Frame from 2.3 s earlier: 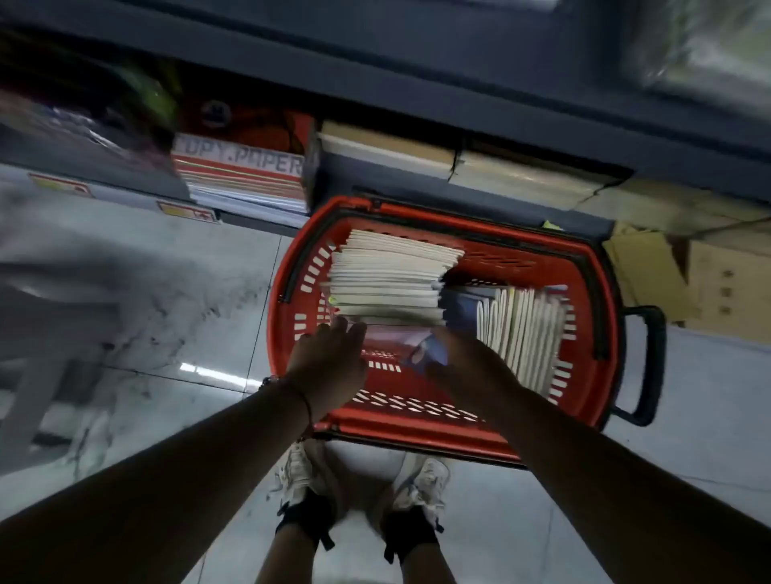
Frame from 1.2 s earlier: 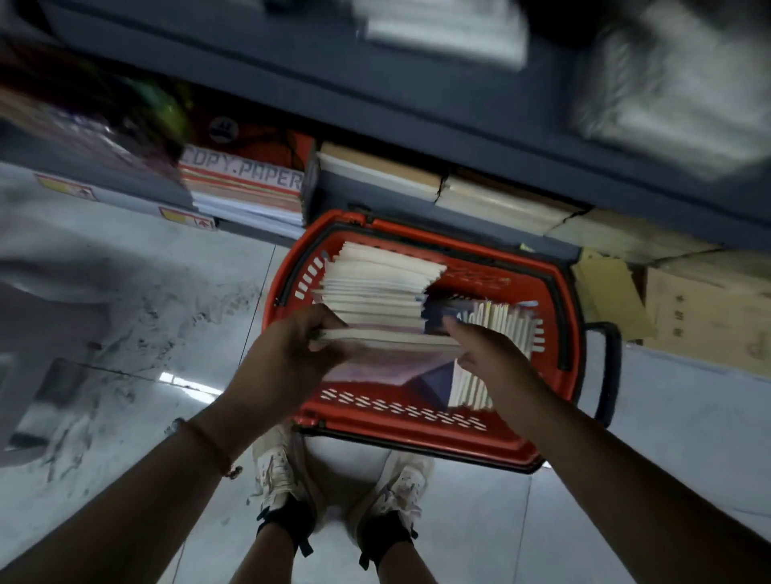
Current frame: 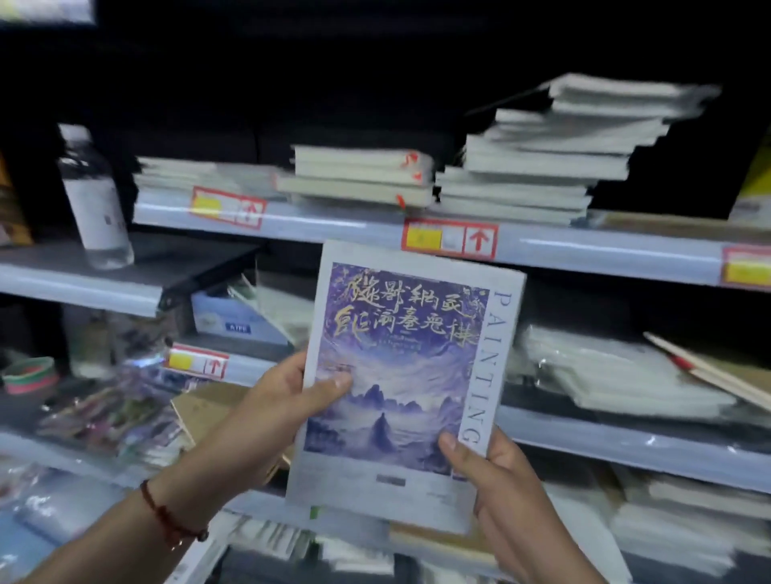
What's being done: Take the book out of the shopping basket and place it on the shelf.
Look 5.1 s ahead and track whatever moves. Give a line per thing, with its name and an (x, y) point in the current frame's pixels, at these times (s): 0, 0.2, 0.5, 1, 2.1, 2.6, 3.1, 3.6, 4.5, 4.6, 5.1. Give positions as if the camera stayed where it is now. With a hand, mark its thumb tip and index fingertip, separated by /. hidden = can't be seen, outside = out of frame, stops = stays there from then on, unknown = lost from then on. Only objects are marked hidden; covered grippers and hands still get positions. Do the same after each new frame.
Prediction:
purple PAINTING notebook with mountain cover: (404, 385) (380, 340) (314, 234) (352, 151) (330, 138) stops
left hand: (351, 384)/(359, 362) (329, 372)/(335, 343) (262, 228)/(263, 203) (290, 178)/(316, 154) (326, 200)/(341, 163) outside/(315, 559) outside outside outside outside outside
right hand: (425, 447)/(424, 424) (413, 392)/(417, 375) (383, 236)/(364, 221) (404, 130)/(400, 156) (349, 200)/(344, 171) outside/(363, 577) outside outside outside outside outside

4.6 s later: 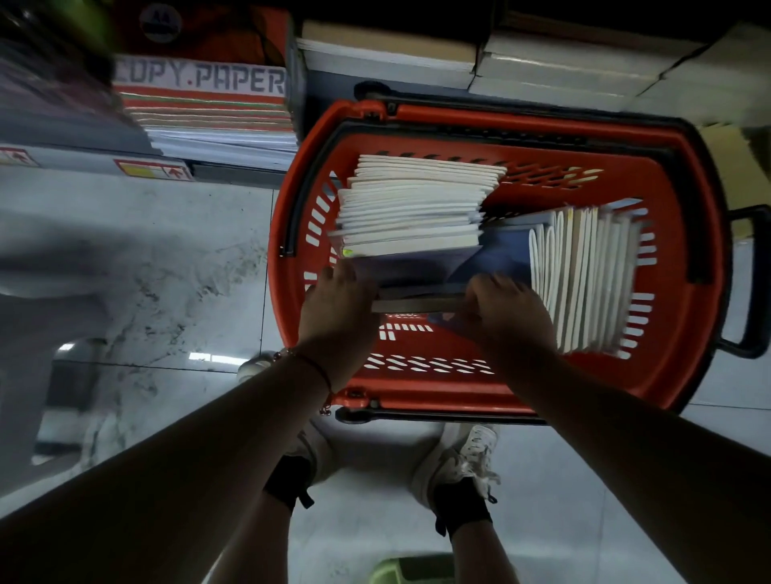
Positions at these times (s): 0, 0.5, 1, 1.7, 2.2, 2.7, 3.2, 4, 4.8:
blue SHUANGTASI pagoda notebook: (418, 302) (491, 231) hidden hidden hidden hidden hidden hidden hidden
left hand: (378, 300)/(375, 285) (445, 194)/(461, 163) unknown
right hand: (440, 314)/(473, 306) (552, 247)/(592, 173) unknown

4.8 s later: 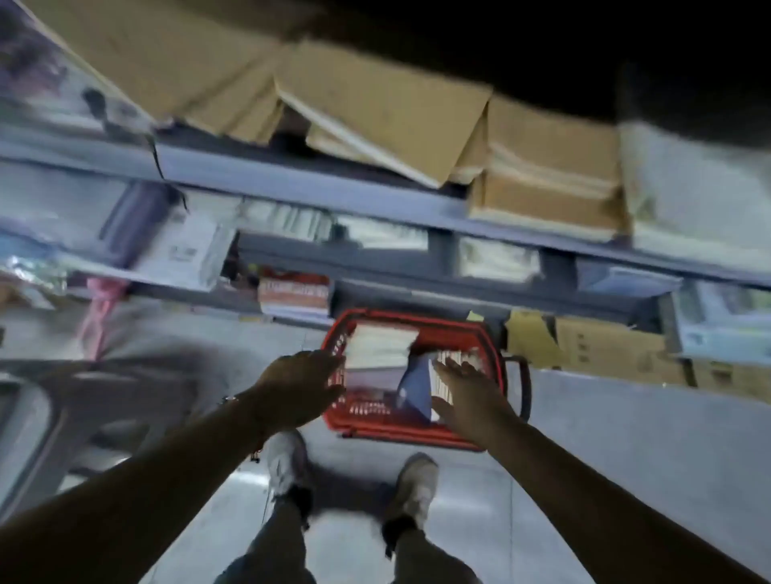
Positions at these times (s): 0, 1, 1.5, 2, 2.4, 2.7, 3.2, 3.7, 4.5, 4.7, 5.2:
purple and white University Library notebook: (375, 372) (375, 372) (374, 388) (383, 367) (409, 345) (473, 256) hidden hidden hidden hidden hidden
left hand: (346, 385)/(348, 352) (359, 388)/(361, 363) (356, 391)/(358, 382) (366, 360)/(365, 355) (377, 288)/(382, 283) outside unknown
right hand: (427, 392)/(436, 352) (388, 385)/(393, 364) (389, 391)/(395, 382) (414, 365)/(417, 361) (444, 375)/(443, 342) (475, 308)/(479, 270) unknown

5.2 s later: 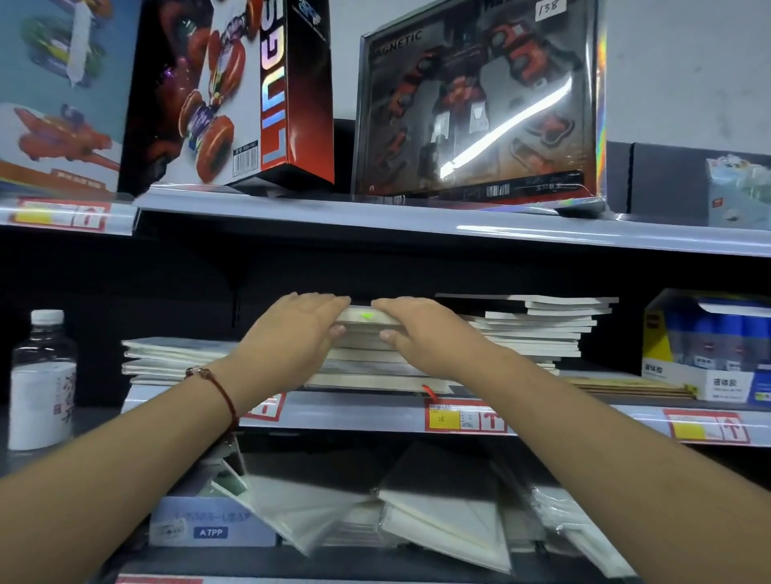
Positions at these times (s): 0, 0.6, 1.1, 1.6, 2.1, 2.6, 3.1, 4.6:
purple PAINTING notebook with swirling cover: outside outside outside outside outside outside outside (381, 478)
left hand: (342, 322)/(348, 293) outside outside outside outside outside outside (343, 536)/(324, 504)
right hand: (382, 330)/(372, 296) outside outside outside outside outside outside (448, 498)/(433, 490)

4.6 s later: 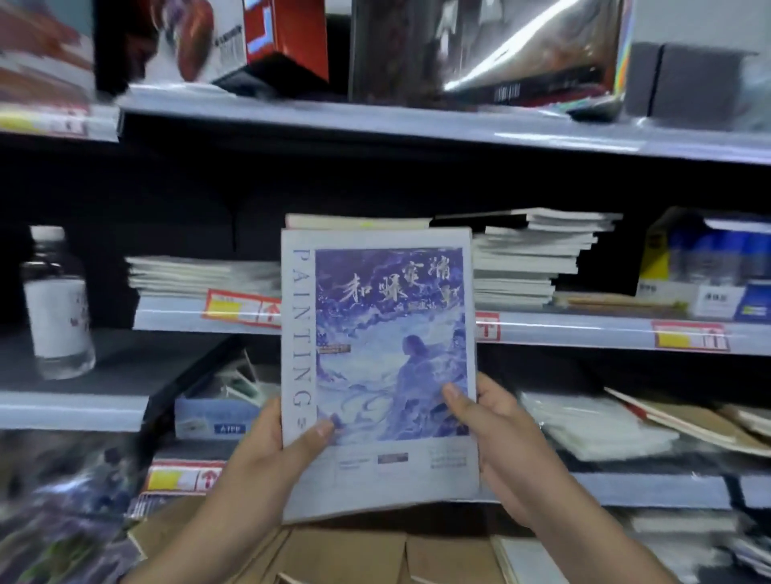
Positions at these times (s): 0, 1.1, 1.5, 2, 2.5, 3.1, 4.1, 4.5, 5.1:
purple PAINTING notebook with swirling cover: (379, 371) (419, 209) (402, 219) (408, 216) stops
left hand: (346, 411)/(328, 390) (408, 203)/(421, 194) (398, 223)/(398, 215) (390, 401)/(384, 348) outside outside outside outside outside
right hand: (441, 384)/(428, 380) (458, 211)/(432, 210) (436, 225)/(420, 229) (436, 398)/(427, 345) outside outside outside outside outside

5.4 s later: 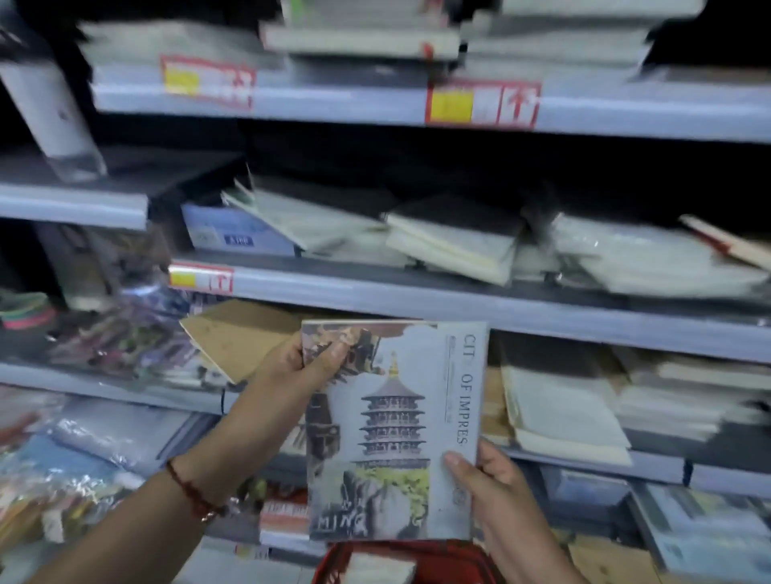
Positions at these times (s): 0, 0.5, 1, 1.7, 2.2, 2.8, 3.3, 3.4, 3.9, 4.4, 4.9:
gray MINGTANG tower notebook: (393, 430) (286, 289) outside outside (138, 3) outside hidden hidden hidden hidden hidden
left hand: (350, 340)/(361, 338) (218, 323)/(247, 302) outside outside (128, 17)/outside (133, 189)/(161, 155) (274, 490)/(288, 465) (292, 527)/(301, 500) outside outside outside
right hand: (433, 469)/(428, 440) (333, 304)/(349, 285) (55, 94)/(65, 42) outside (185, 21)/outside (150, 163)/(154, 94) (330, 503)/(355, 470) (341, 531)/(371, 508) outside outside outside

